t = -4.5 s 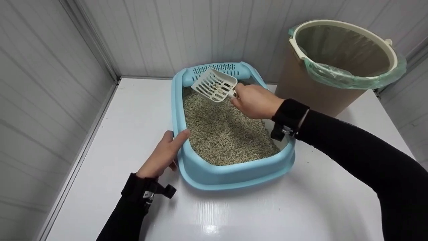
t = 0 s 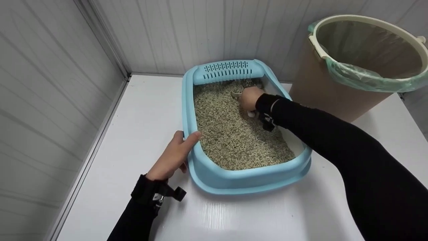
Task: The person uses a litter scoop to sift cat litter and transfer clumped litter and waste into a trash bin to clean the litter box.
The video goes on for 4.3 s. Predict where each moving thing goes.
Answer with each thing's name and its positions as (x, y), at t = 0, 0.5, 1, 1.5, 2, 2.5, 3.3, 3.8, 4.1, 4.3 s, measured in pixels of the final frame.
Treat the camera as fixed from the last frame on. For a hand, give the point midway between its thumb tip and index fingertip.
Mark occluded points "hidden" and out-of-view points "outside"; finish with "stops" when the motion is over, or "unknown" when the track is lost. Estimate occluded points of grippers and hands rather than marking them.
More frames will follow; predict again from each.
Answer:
white slotted litter scoop: (239, 92) (242, 95) (242, 99) (239, 92) (240, 93) (241, 90) (236, 91) (236, 87) (235, 81) (239, 73)
round dark litter clump: hidden (248, 87) (245, 91) (243, 88) (247, 96) (250, 89) (241, 85) (241, 84) (241, 78) (245, 70)
right hand: (244, 104) (246, 112) (252, 119) (252, 106) (252, 110) (253, 108) (251, 105) (251, 103) (251, 100) (257, 92)

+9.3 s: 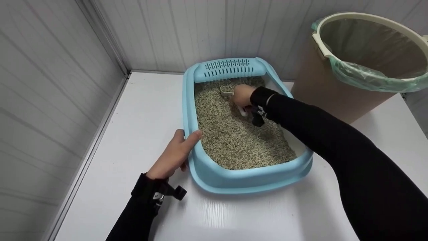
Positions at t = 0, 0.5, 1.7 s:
white slotted litter scoop: (228, 89) (229, 95) (218, 88)
oblong dark litter clump: (233, 84) (233, 84) (213, 75)
right hand: (234, 103) (241, 113) (232, 110)

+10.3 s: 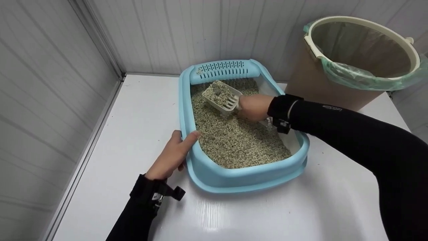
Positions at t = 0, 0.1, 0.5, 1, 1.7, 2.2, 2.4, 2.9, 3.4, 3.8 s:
white slotted litter scoop: hidden hidden (226, 92) (226, 89) (232, 90) (236, 92) (236, 94) (240, 92) (242, 97) (245, 89)
small gray litter clump: hidden hidden (220, 86) (223, 85) (232, 95) (241, 100) (241, 102) (235, 99) (241, 102) (241, 94)

